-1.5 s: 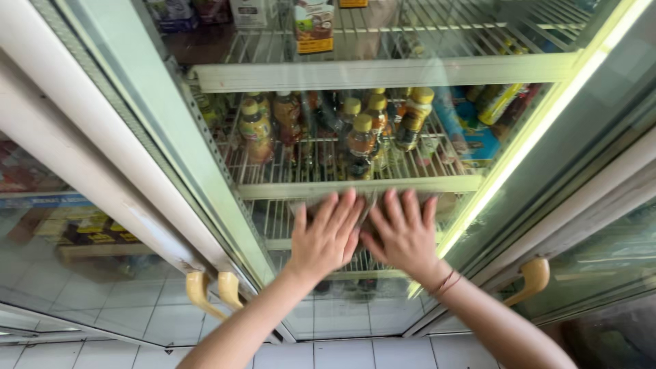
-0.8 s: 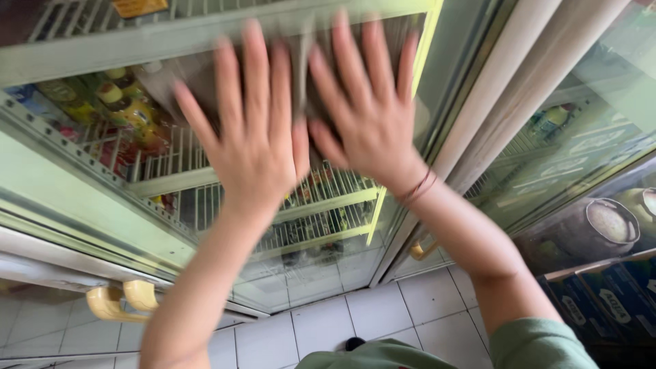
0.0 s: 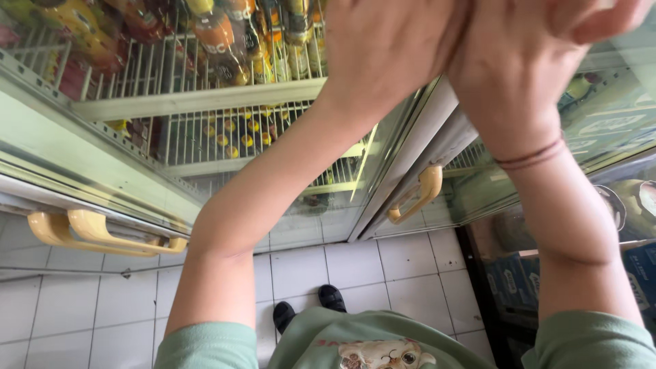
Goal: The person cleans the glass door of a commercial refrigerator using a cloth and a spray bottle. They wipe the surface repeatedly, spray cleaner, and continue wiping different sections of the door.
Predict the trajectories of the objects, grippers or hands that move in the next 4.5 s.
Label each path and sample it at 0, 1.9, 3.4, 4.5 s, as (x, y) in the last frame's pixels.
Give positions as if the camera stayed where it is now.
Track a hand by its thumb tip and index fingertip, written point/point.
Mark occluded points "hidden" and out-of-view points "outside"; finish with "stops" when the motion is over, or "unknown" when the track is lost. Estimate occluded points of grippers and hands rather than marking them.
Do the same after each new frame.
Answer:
gray-brown cleaning cloth: hidden (220, 120) (189, 322) hidden
left hand: (450, 23)/outside (207, 124)/(188, 86) (255, 299)/(141, 305) unknown
right hand: (486, 34)/outside (239, 140)/(242, 94) (333, 307)/(334, 302) (517, 355)/(527, 334)

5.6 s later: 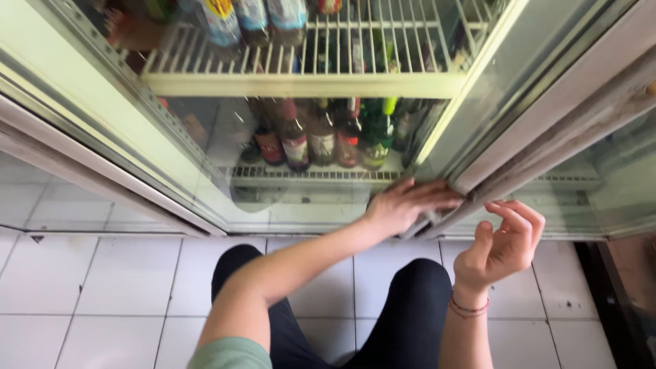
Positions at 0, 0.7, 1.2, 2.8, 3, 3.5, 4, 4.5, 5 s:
gray-brown cleaning cloth: (422, 210) (297, 173) (289, 66) (136, 99) (151, 163) (138, 156) (201, 163) (231, 163) (272, 197)
left hand: (424, 196)/(464, 194) (325, 171)/(306, 151) (330, 77)/(306, 31) (130, 92)/(103, 78) (149, 155)/(119, 158) (157, 156)/(131, 146) (220, 180)/(224, 158) (229, 164)/(241, 155) (271, 203)/(291, 194)
right hand: (489, 215)/(494, 208) (398, 199)/(400, 187) (336, 185)/(333, 174) (212, 193)/(203, 186) (208, 197)/(199, 189) (207, 204)/(200, 195) (238, 198)/(234, 188) (269, 203)/(267, 194) (302, 224)/(302, 219)

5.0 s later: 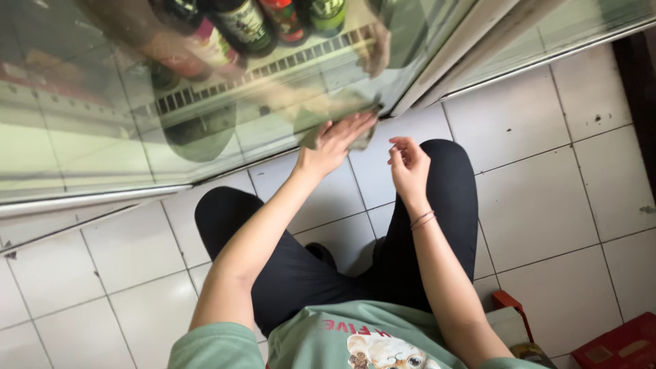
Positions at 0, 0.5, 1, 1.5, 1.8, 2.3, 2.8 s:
gray-brown cleaning cloth: (343, 125) outside (356, 135) (425, 195) (535, 256) outside outside
left hand: (341, 131)/(371, 117) (388, 78)/outside (366, 151)/(379, 122) (444, 236)/(477, 199) (550, 335)/(613, 289) outside outside
right hand: (393, 147)/(391, 141) (394, 147)/(392, 141) (403, 156)/(401, 149) (438, 179)/(411, 177) (558, 210)/(490, 193) outside/(644, 285) outside

